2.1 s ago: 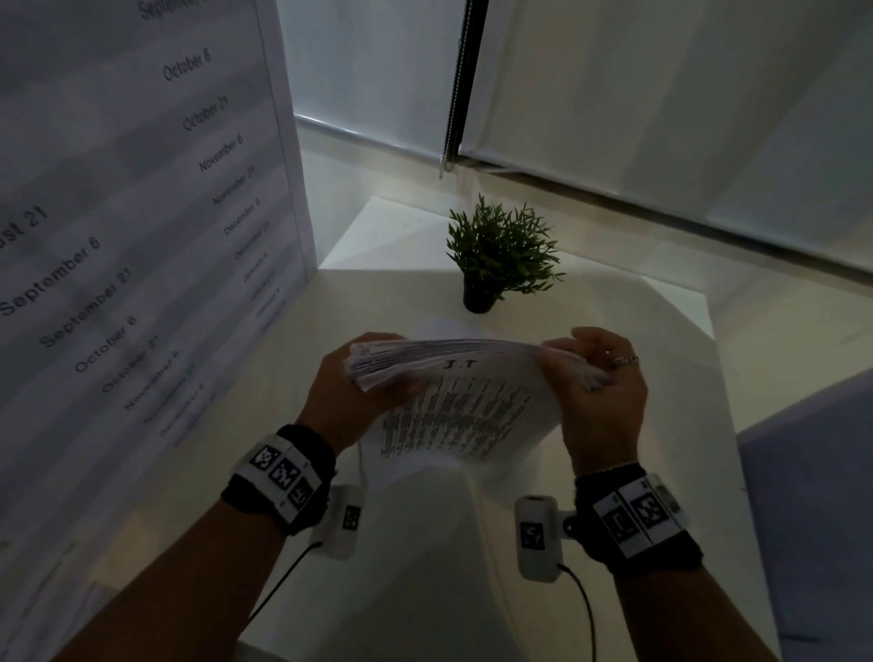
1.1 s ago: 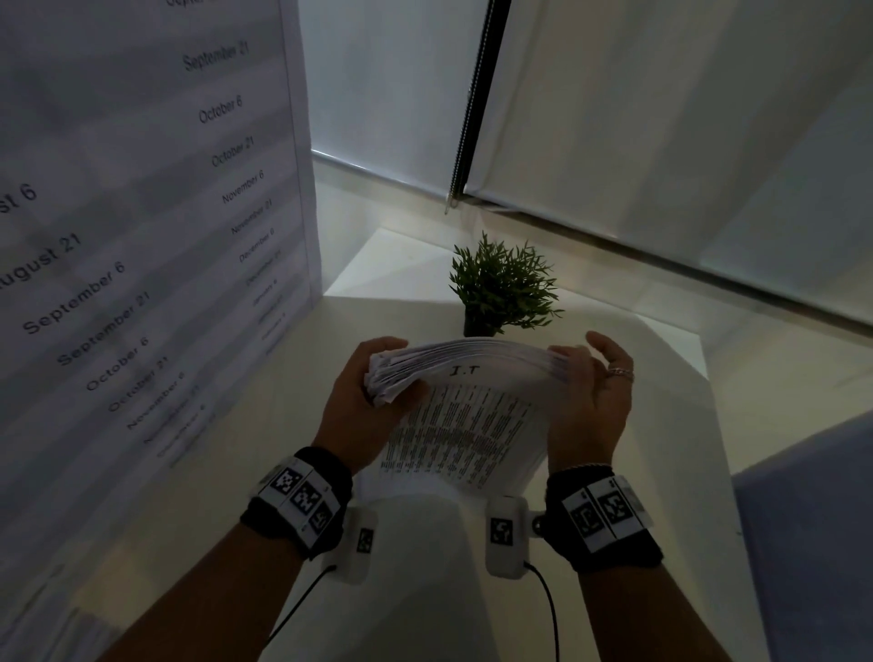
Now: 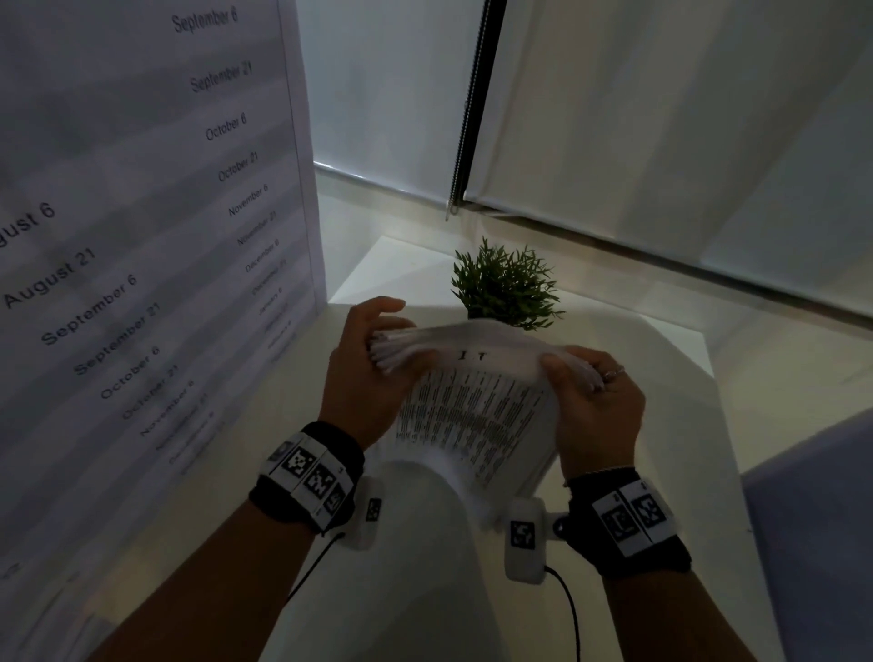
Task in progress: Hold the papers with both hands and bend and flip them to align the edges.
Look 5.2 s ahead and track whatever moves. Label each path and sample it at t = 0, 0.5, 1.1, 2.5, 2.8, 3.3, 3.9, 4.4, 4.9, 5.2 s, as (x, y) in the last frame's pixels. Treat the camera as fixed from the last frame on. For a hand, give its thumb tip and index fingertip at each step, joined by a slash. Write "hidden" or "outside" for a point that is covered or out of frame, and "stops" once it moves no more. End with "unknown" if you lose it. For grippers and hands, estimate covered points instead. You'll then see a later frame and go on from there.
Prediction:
stack of printed white papers: (472, 410) (473, 423) (465, 412) (441, 441) (436, 439) (438, 446) (432, 448) (435, 446) (439, 454) (436, 462)
left hand: (434, 355)/(402, 314) (424, 361)/(414, 365) (469, 358)/(452, 359) (371, 418)/(360, 408) (359, 419)/(358, 414) (362, 424)/(357, 416) (340, 399)/(352, 403) (374, 412)/(365, 409) (380, 426)/(367, 425) (363, 438)/(351, 433)
right hand: (547, 358)/(556, 354) (536, 396)/(554, 390) (490, 351)/(493, 331) (543, 440)/(549, 436) (550, 426)/(548, 428) (538, 442)/(549, 430) (507, 462)/(521, 415) (505, 447)/(518, 437) (506, 443)/(513, 431) (507, 459)/(517, 447)

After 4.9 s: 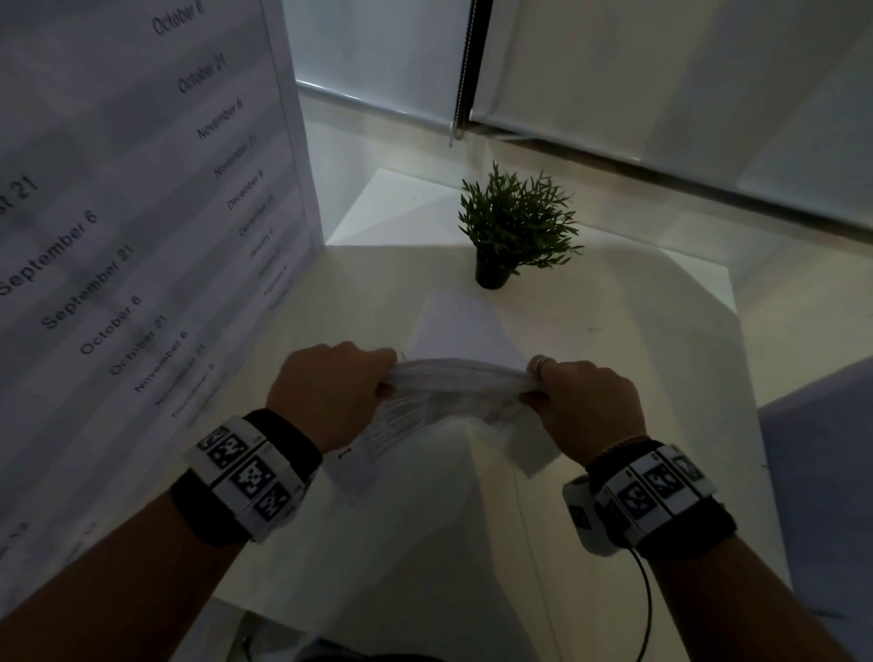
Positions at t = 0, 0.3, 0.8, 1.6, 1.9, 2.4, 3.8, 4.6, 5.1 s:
stack of printed white papers: (454, 403) (450, 410) (454, 388) (468, 319) (470, 350) (450, 392) (443, 392) (460, 379) (493, 313)
left hand: (390, 376)/(376, 375) (372, 388)/(359, 384) (366, 378)/(361, 369) (393, 361)/(397, 375) (418, 403)/(416, 376) (368, 377)/(366, 383) (349, 356)/(358, 360) (439, 357)/(429, 347) (421, 311)/(417, 290)
right hand: (525, 389)/(533, 376) (525, 405)/(536, 392) (551, 396)/(579, 374) (540, 379)/(558, 367) (519, 385)/(535, 372) (537, 383)/(549, 372) (562, 367)/(561, 371) (526, 342)/(539, 332) (544, 323)/(563, 301)

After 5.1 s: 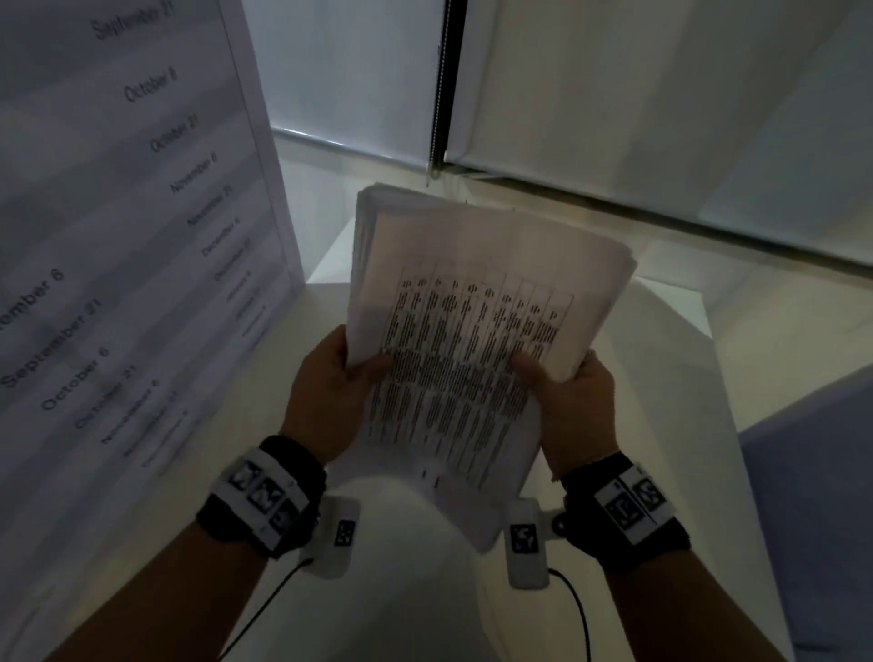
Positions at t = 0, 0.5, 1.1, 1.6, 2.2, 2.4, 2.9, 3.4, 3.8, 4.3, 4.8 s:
stack of printed white papers: (461, 355) (457, 408) (459, 411) (467, 409) (467, 401) (464, 400) (465, 395) (464, 394) (460, 384) (449, 397) (457, 388)
left hand: (390, 355)/(386, 334) (410, 379)/(391, 347) (383, 352)/(370, 307) (420, 376)/(411, 344) (423, 381)/(418, 350) (426, 397)/(421, 371) (427, 397)/(415, 361) (418, 391)/(417, 353) (410, 345)/(406, 329) (371, 341)/(364, 315) (416, 368)/(378, 305)
right hand: (510, 363)/(528, 341) (511, 388)/(524, 366) (554, 384)/(591, 340) (527, 392)/(591, 352) (511, 388)/(569, 362) (492, 407)/(545, 375) (539, 365)/(594, 337) (530, 367)/(611, 332) (513, 368)/(533, 343) (493, 402)/(515, 373) (497, 397)/(513, 375)

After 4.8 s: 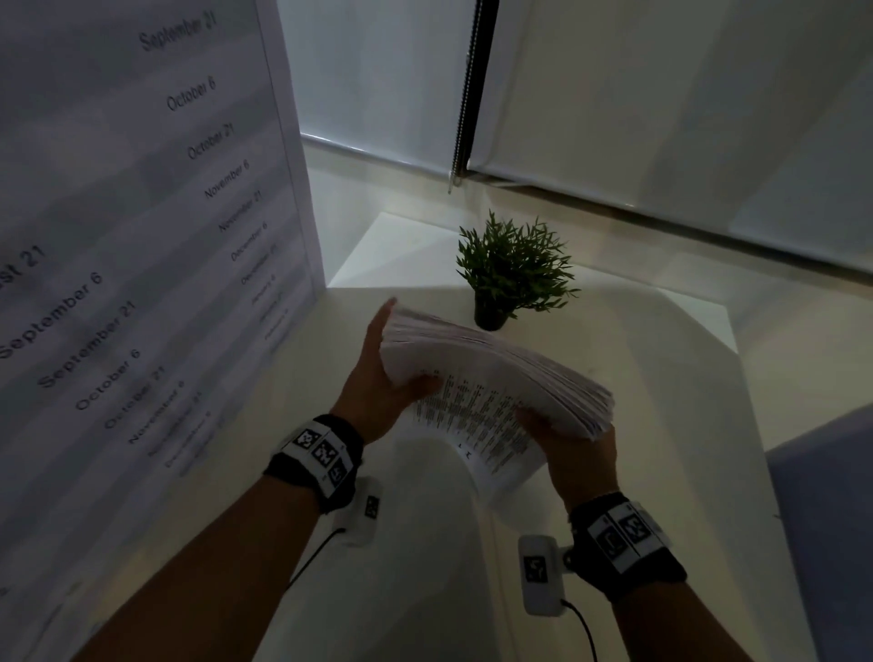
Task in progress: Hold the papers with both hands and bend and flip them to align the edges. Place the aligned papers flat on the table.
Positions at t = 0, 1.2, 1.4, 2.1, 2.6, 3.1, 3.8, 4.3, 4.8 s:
stack of printed white papers: (480, 400) (490, 411) (487, 409) (465, 466) (464, 482) (464, 481) (489, 413) (492, 410) (497, 410)
left hand: (439, 378)/(402, 314) (401, 353)/(406, 342) (417, 369)/(421, 366) (420, 421)/(409, 415) (404, 444)/(395, 446) (397, 470)/(395, 475) (417, 420)/(430, 419) (433, 420)/(428, 411) (433, 433)/(436, 426)
right hand: (520, 411)/(540, 390) (641, 383)/(606, 364) (531, 412)/(561, 398) (508, 461)/(529, 447) (527, 476)/(539, 466) (526, 499)/(531, 499) (541, 470)/(539, 463) (532, 474)/(531, 456) (533, 487)/(540, 472)

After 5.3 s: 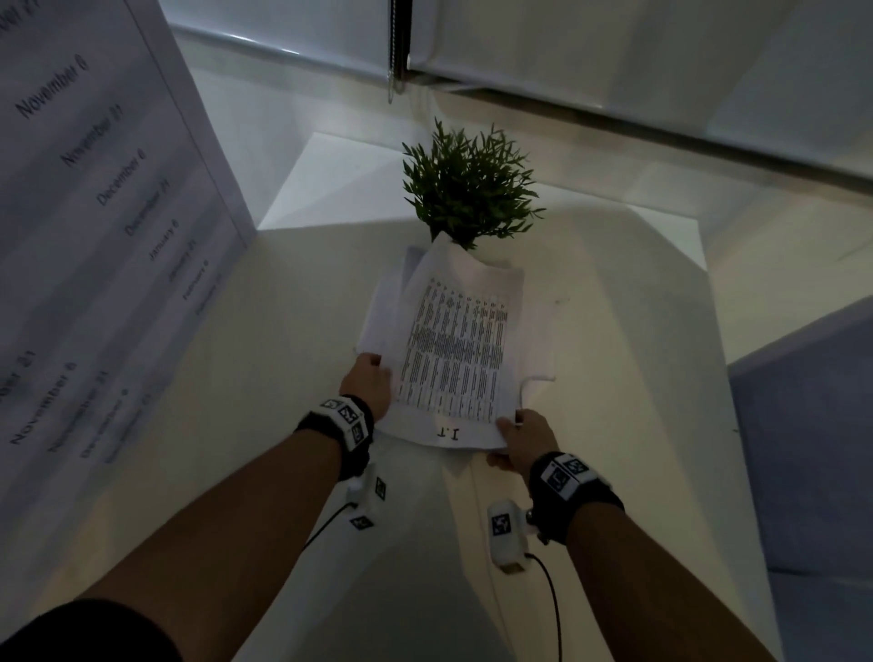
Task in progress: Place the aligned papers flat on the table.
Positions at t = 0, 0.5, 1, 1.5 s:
stack of printed white papers: (456, 348) (460, 370) (457, 354) (455, 350)
left hand: (387, 368)/(390, 366) (380, 389)/(389, 386) (379, 386)/(387, 382) (380, 381)/(382, 374)
right hand: (498, 418)/(500, 421) (505, 445)/(500, 447) (502, 422)/(501, 436) (499, 418)/(506, 428)

